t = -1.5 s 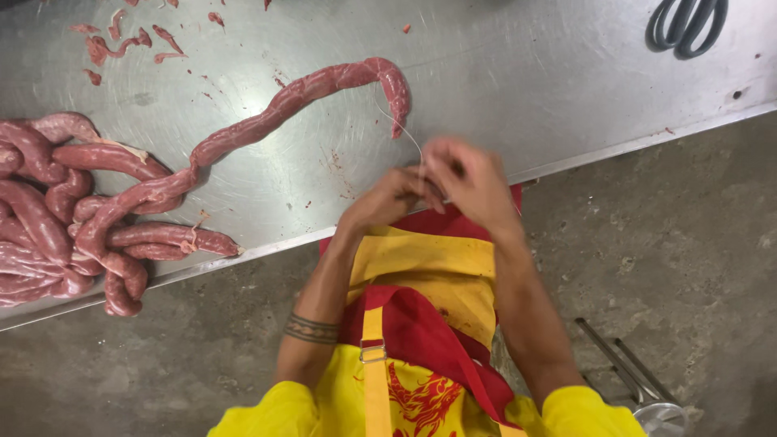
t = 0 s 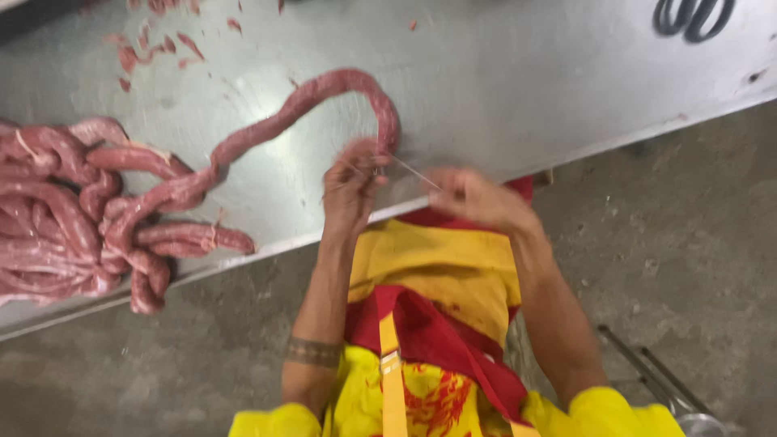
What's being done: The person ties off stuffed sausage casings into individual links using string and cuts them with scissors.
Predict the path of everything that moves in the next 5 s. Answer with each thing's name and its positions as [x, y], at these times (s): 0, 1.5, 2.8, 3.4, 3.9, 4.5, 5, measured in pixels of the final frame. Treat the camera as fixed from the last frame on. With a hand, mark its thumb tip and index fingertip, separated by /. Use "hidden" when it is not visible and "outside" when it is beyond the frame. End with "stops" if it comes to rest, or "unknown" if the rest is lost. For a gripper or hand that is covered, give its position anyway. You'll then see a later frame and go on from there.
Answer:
long stuffed sausage casing: [261, 131] [262, 124] [263, 127] [253, 130] [255, 116] stops
thin white string: [415, 174] [411, 132] [512, 187] [426, 219] [383, 236] [447, 179] [403, 228]
left hand: [384, 191]/[392, 176] [376, 136]/[385, 147] [386, 156]/[396, 156] [393, 206]/[381, 171] [385, 189]/[365, 175] [371, 174]/[373, 183] [376, 224]/[380, 194]
right hand: [436, 201]/[426, 197] [432, 157]/[466, 100] [530, 207]/[513, 196] [476, 231]/[461, 217] [412, 244]/[397, 232] [542, 186]/[533, 196] [454, 234]/[448, 239]

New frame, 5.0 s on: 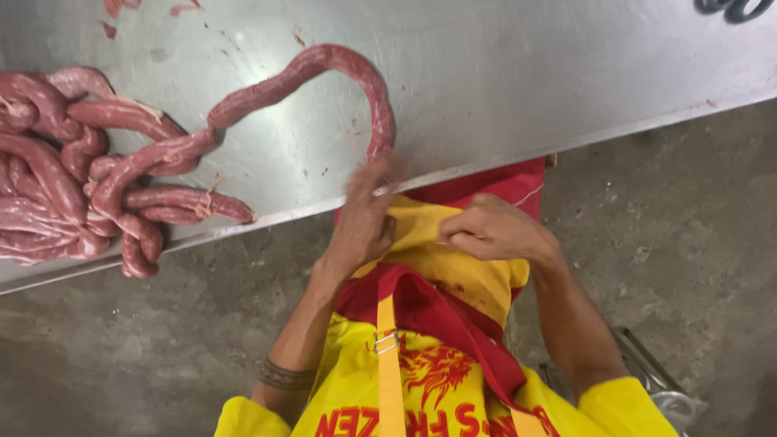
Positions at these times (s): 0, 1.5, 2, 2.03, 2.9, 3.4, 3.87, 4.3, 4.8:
long stuffed sausage casing: [261, 95] [257, 96] [267, 90] [264, 88] [253, 101] [245, 90] [297, 77] [411, 5] outside
thin white string: [419, 212] [523, 153] [387, 152] [388, 151] [402, 148] [402, 148] [434, 152] [607, 153] [607, 153]
black-handled scissors: [734, 7] outside [506, 151] [475, 177] [635, 42] outside outside stops
left hand: [380, 211]/[387, 180] [356, 182]/[348, 165] [344, 178]/[346, 176] [344, 178]/[348, 177] [220, 64]/[154, 13] [201, 148]/[195, 152] [214, 65]/[215, 72] [323, 110]/[289, 73] [119, 129]/[116, 127]
right hand: [458, 225]/[451, 230] [710, 3]/[726, 13] [539, 135]/[512, 155] [509, 166]/[482, 187] [633, 52]/[642, 43] [376, 115]/[382, 82] [467, 61]/[465, 60] [726, 89]/[734, 53] [633, 52]/[661, 20]

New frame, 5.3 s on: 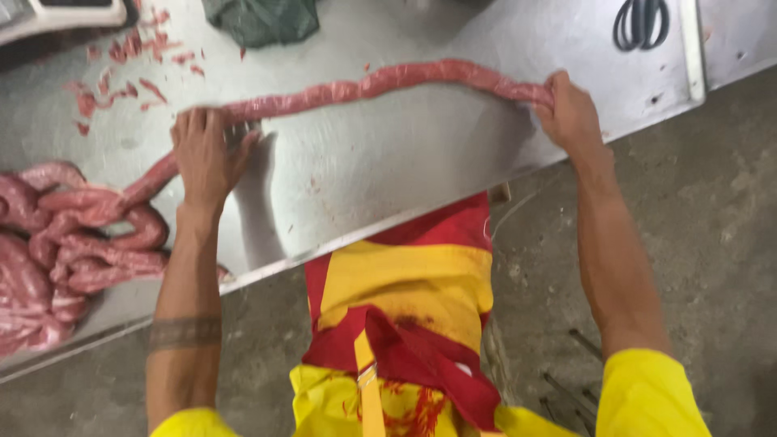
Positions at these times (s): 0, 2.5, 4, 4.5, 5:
long stuffed sausage casing: [346, 91] [287, 117] [317, 139] [284, 173] [276, 209]
small thin pricking tool: hidden hidden [438, 58] [323, 149] [278, 185]
left hand: [258, 135]/[236, 124] outside [387, 103]/[380, 70] [251, 186]/[231, 163] [266, 232]/[248, 210]
right hand: [537, 103]/[551, 85] [378, 46]/[374, 18] [440, 34]/[438, 40] [313, 138]/[315, 140] [272, 186]/[274, 184]

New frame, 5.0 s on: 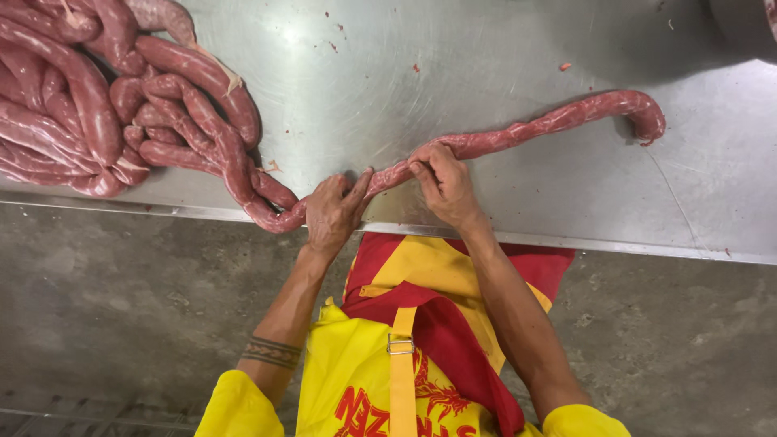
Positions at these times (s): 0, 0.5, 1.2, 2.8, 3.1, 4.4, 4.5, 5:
long stuffed sausage casing: [391, 177] [396, 171] [401, 168] [458, 143] [458, 143] [505, 142] [517, 145] [517, 146]
thin white string: [674, 197] [674, 197] [674, 197] [674, 197] [647, 154] outside outside outside
left hand: [369, 194]/[369, 170] [394, 182]/[385, 153] [391, 184]/[389, 158] outside unknown
right hand: [414, 165]/[416, 164] [417, 159]/[417, 160] [421, 154]/[420, 155] [580, 92]/[588, 69] [661, 156]/[660, 148] [547, 123]/[578, 81] [605, 136]/[650, 102] [656, 170]/[708, 144]

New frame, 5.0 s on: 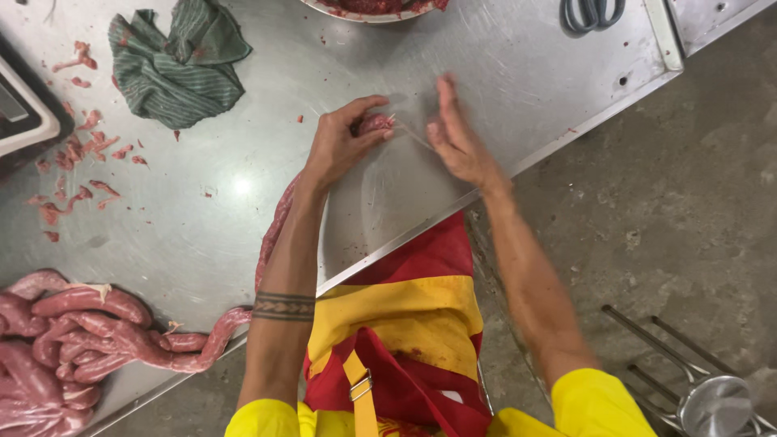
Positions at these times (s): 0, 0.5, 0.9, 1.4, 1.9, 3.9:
long stuffed sausage casing: [282, 212] [282, 210] [286, 209] [288, 224] [360, 136] [348, 146]
thin white string: [419, 140] [517, 193] [449, 133] [452, 208] [445, 189] [445, 160]
left hand: [388, 134]/[383, 107] [400, 118]/[399, 87] [385, 127]/[376, 76] [376, 123]/[374, 107] [370, 143]/[392, 134] [356, 152]/[349, 106]
right hand: [436, 121]/[449, 73] [633, 271]/[628, 262] [498, 117]/[521, 77] [542, 295]/[530, 281] [579, 309]/[589, 303] [496, 119]/[519, 86]

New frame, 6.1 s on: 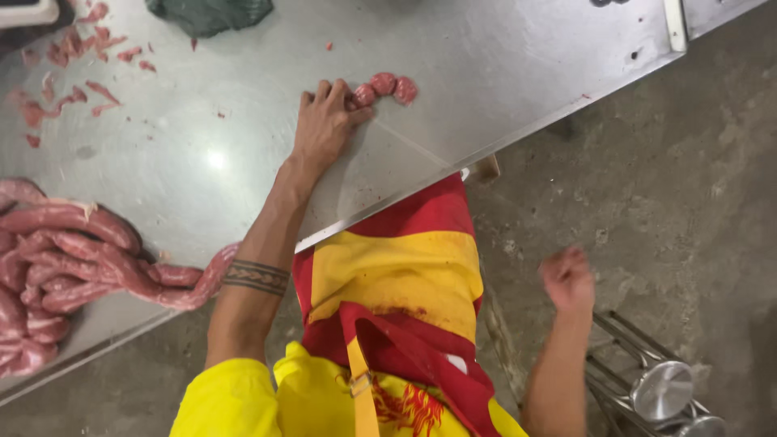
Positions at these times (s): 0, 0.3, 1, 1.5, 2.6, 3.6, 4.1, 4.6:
long stuffed sausage casing: [352, 103] [337, 120] [363, 124] [349, 143] [329, 169] [334, 161] [332, 148] [340, 172]
thin white string: [425, 152] [427, 116] [433, 212] [421, 156] [412, 153] [437, 159] [459, 212] [404, 191]
left hand: [352, 120]/[374, 108] [347, 125]/[337, 77] [361, 137]/[381, 121] [354, 147]/[341, 102] [340, 169]/[313, 127] [346, 170]/[332, 152] [335, 165]/[333, 165] [339, 189]/[335, 168]
right hand: [555, 256]/[569, 251] [451, 103]/[468, 68] [528, 329]/[518, 308] [447, 104]/[457, 97] [430, 107]/[439, 97] [550, 131]/[548, 111] [581, 295]/[566, 278] [464, 194]/[495, 160]

